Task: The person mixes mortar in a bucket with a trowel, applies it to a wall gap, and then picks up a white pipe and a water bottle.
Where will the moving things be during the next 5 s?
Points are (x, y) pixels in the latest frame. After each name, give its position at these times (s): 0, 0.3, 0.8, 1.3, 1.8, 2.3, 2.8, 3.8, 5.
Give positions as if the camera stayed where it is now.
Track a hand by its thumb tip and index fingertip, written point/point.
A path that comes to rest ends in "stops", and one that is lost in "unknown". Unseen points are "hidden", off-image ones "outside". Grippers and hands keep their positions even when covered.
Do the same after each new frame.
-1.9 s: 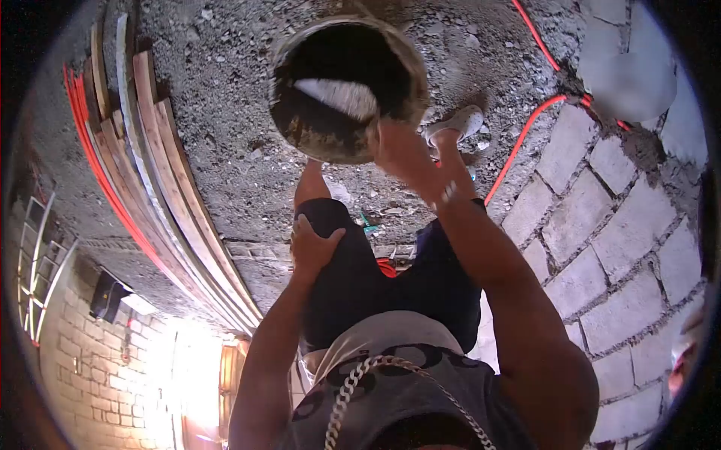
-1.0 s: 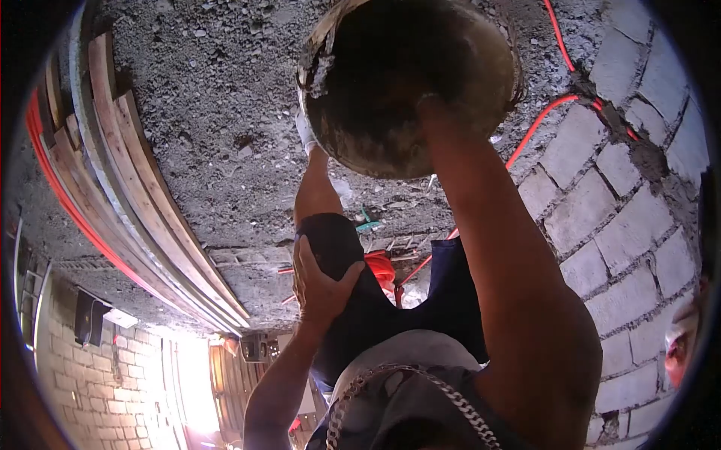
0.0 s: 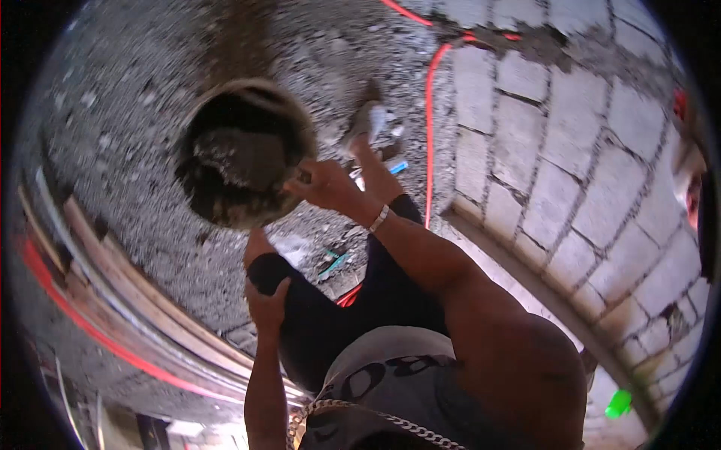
metal mortar trowel: (252, 161) (375, 121) (481, 54) (463, 74) (477, 53) (510, 69) (519, 68) (434, 305) (315, 409)
left hand: (288, 283)/(251, 275) (303, 265)/(264, 262) (336, 230)/(303, 232) (339, 238)/(309, 241) (342, 233)/(312, 234) (348, 232)/(317, 233) (342, 241)/(309, 243) (188, 344)/(172, 329) (248, 330)/(239, 320)
right hand: (290, 186)/(306, 173) (423, 151)/(425, 141) (484, 70)/(483, 79) (459, 96)/(457, 101) (472, 65)/(474, 72) (499, 85)/(499, 91) (508, 82)/(506, 88) (424, 325)/(421, 326) (299, 421)/(296, 421)

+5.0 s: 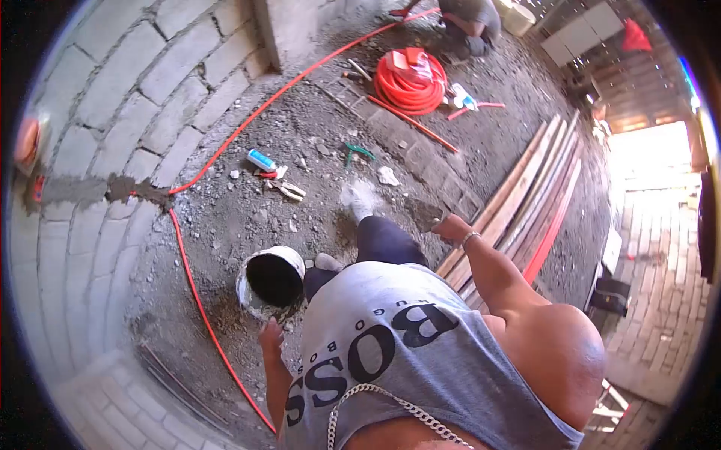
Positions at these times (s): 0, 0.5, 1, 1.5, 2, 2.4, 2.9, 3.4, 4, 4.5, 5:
metal mortar trowel: (426, 215) (451, 247) (464, 236) (462, 225) (481, 242) (474, 241) (471, 241) (435, 231) (302, 302) (262, 302) (260, 325)
left hand: (272, 319)/(274, 319) (293, 305)/(295, 308) (333, 316)/(335, 322) (343, 325)/(347, 328) (349, 330)/(349, 333) (355, 329)/(353, 331) (355, 331)/(352, 332) (346, 337)/(346, 341) (311, 344)/(315, 346) (295, 335)/(294, 336) (349, 255)/(338, 247)
right hand: (438, 235)/(442, 235) (463, 264)/(461, 262) (473, 251)/(477, 251) (476, 233)/(483, 235) (481, 239)/(491, 246) (482, 245)/(485, 246) (478, 238)/(485, 245) (451, 232)/(453, 230) (306, 300)/(327, 284) (264, 297)/(270, 290) (262, 336)/(263, 318)

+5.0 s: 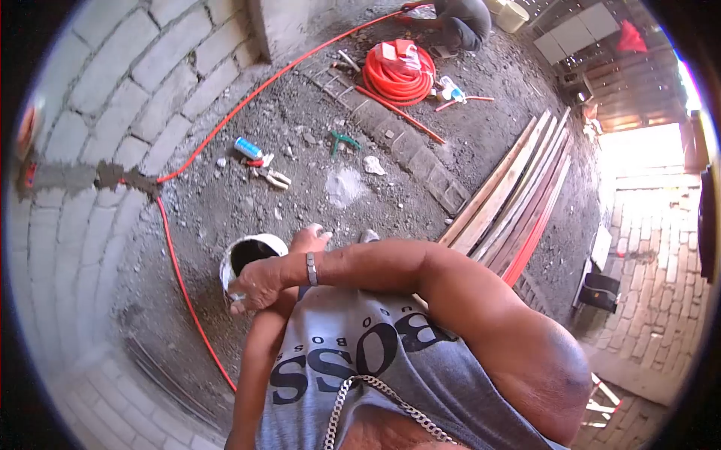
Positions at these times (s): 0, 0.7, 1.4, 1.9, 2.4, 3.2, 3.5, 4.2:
left hand: (329, 236)/(319, 228) (388, 216)/(375, 208) (395, 327)/(387, 252) (547, 447)/(541, 423) (553, 438)/(581, 378) (334, 271)/(332, 272) (343, 244)/(337, 246) (356, 112)/(353, 117)
right hand: (237, 311)/(240, 295) (343, 261)/(330, 248) (481, 259)/(483, 256) (472, 204)/(473, 216) (460, 223)/(461, 230) (463, 222)/(464, 231) (462, 230)/(464, 236) (476, 233)/(477, 229)

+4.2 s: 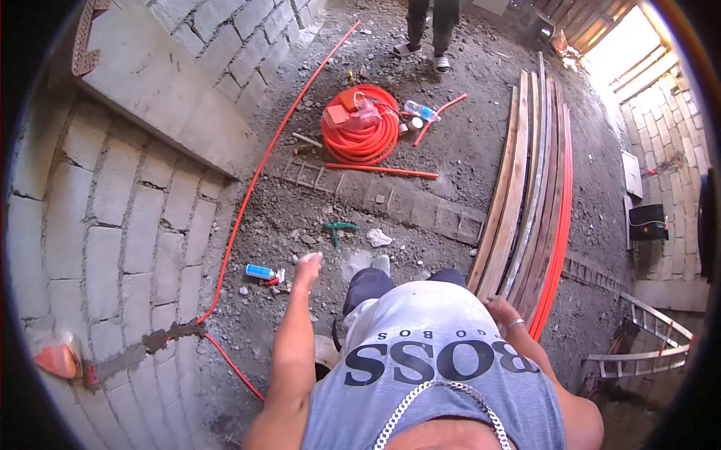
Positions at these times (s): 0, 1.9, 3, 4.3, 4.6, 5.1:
short white pipe bunched with a hammer: (306, 141) (306, 141) (306, 141) (306, 148) (302, 148) (259, 143)
left hand: (320, 256)/(322, 257) (414, 210)/(406, 213) (302, 166)/(291, 167) (307, 147)/(307, 144) (304, 148)/(301, 149) (265, 144)/(265, 146)
right hand: (484, 313)/(484, 307) (510, 140)/(510, 142) (371, 143)/(377, 150) (369, 159)/(361, 162) (361, 153)/(353, 157) (358, 155)/(354, 161)

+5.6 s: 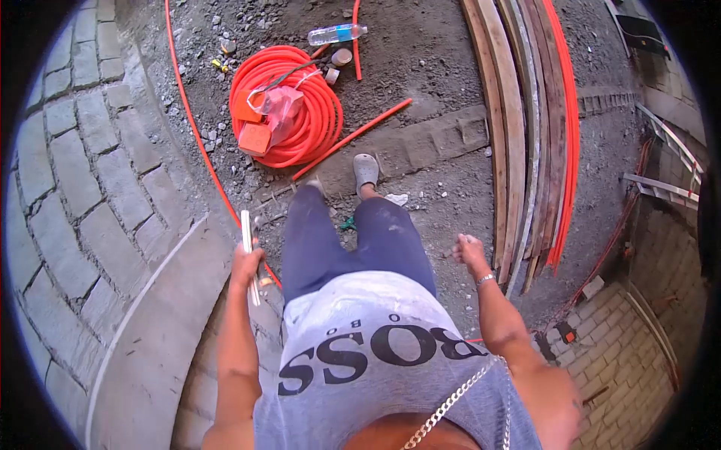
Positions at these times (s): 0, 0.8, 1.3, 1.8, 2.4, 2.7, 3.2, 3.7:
short white pipe bunched with a hammer: (250, 258) (296, 164) (337, 138) (339, 132) (328, 135) (317, 102) outside (235, 28)
clear water bottle with blue label: (336, 35) (336, 35) (335, 34) (329, 17) outside outside outside outside
left hand: (260, 252)/(254, 244) (312, 199)/(307, 200) (355, 180)/(353, 187) (363, 178)/(359, 179) (366, 168)/(364, 172) (356, 137)/(353, 143) (323, 20)/(316, 27) (266, 31)/(265, 41)
right hand: (457, 235)/(454, 243) (405, 25)/(411, 34) (360, 20)/(360, 28) (337, 11)/(346, 8) outside outside outside outside

